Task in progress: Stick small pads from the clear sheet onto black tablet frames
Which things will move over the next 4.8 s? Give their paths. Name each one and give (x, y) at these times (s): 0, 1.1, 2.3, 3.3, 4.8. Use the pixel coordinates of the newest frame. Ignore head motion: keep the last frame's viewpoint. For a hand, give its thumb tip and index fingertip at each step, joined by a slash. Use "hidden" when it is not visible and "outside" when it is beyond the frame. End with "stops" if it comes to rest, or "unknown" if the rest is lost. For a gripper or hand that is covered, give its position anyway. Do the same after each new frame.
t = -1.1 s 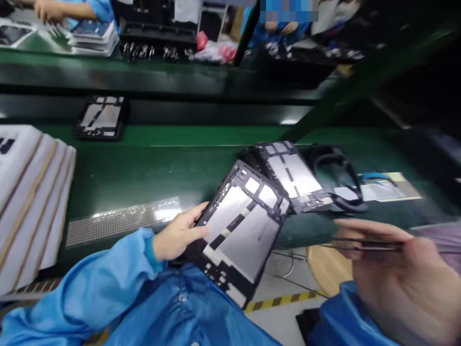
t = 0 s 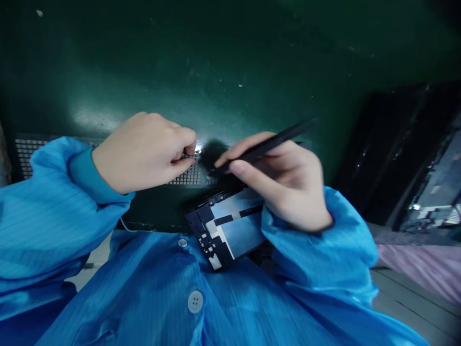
black tweezers: (265, 147) (240, 156) (286, 203) (338, 187) (372, 178)
left hand: (185, 157)/(181, 158) (189, 165)/(187, 160) (193, 163)/(186, 161) (198, 159)/(184, 162) (200, 159)/(185, 162)
right hand: (226, 169)/(224, 165) (210, 170)/(205, 162) (234, 199)/(235, 191) (297, 182)/(303, 181) (325, 173)/(317, 170)

